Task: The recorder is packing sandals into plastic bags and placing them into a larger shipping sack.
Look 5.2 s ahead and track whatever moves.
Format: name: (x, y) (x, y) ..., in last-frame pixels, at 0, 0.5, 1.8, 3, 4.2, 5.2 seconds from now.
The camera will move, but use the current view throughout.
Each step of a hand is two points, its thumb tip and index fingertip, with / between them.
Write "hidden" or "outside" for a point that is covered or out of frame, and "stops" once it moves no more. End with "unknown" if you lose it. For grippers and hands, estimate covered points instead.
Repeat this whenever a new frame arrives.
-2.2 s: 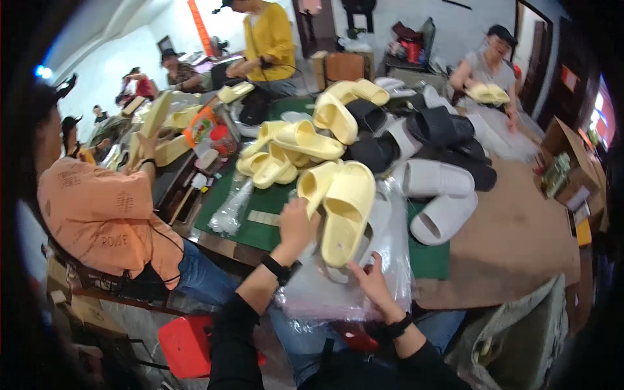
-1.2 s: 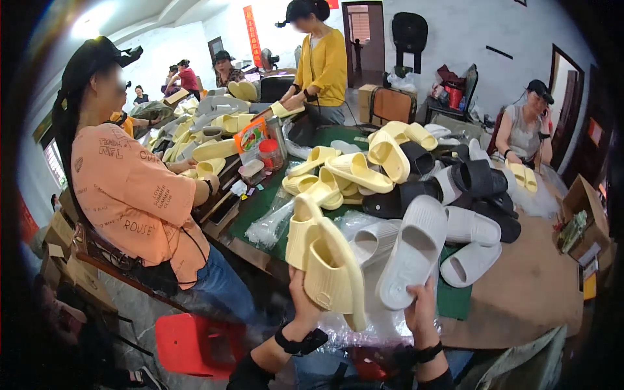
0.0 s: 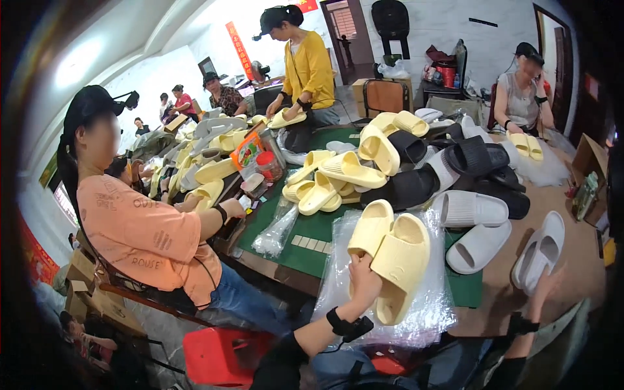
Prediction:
pair of yellow sandals: (392, 255) (399, 267) (411, 262) (410, 267) (407, 267) (400, 355)
left hand: (380, 264)/(377, 252) (374, 305)/(365, 281) (331, 347)/(350, 334) unknown
right hand: (551, 266)/(565, 259) (410, 304)/(409, 291) (396, 285)/(408, 261) (395, 284)/(407, 257) (394, 277)/(406, 255) (429, 378)/(423, 359)

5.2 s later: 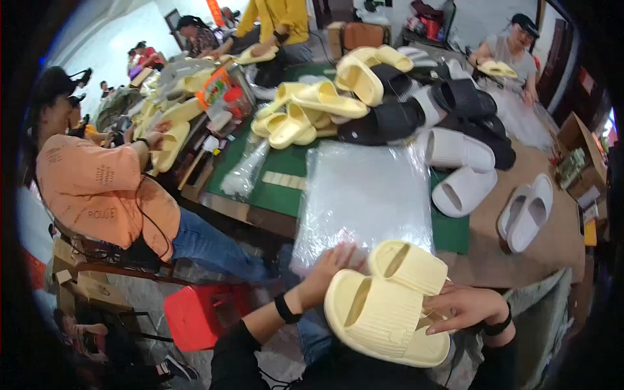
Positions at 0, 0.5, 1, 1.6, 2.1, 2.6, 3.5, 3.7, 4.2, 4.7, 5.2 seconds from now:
pair of yellow sandals: (392, 305) (382, 338) (392, 320) (419, 284) (400, 237) (392, 206) (382, 193) (384, 195) (384, 195) (385, 205) (382, 213)
clear plastic bag: (365, 207) (365, 207) (369, 214) (370, 220) (384, 226) (376, 222) (369, 216) (370, 216) (367, 215) (377, 214) (384, 223)
left hand: (353, 281)/(360, 259) (357, 278)/(369, 259) (355, 252)/(359, 245) (354, 253)/(360, 233) (386, 291)/(406, 277) (375, 294)/(373, 263) (356, 276)/(365, 254) (357, 275)/(365, 259) (365, 270)/(371, 253) (384, 271)/(391, 261) (362, 281)/(363, 263)
right hand: (427, 331)/(417, 309) (417, 357)/(393, 332) (401, 349)/(385, 322) (415, 309)/(421, 295) (391, 261)/(398, 243) (375, 221)/(382, 198) (389, 248)/(395, 223) (406, 249)/(417, 223) (387, 295)/(385, 269) (403, 258)/(401, 219) (432, 255)/(429, 236)

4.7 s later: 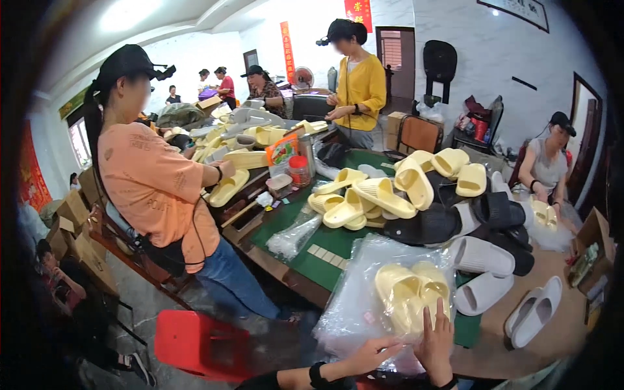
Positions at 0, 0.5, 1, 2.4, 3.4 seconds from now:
pair of yellow sandals: (413, 294) (414, 299) (538, 267) (559, 310) (559, 310)
pair of light grey sandals: (533, 312) (533, 312) (533, 312) (546, 280) (404, 307)
clear plastic bag: (408, 300) (424, 303) (555, 285) (558, 316) (558, 316)
left hand: (399, 349)/(406, 342) (372, 356)/(378, 341) (371, 353)/(376, 335) (382, 355)/(385, 336) (372, 330)/(376, 325)
right hand: (416, 342)/(425, 307) (445, 340)/(447, 323) (530, 321)/(550, 297) (543, 311)/(562, 290) (405, 327)/(406, 302)

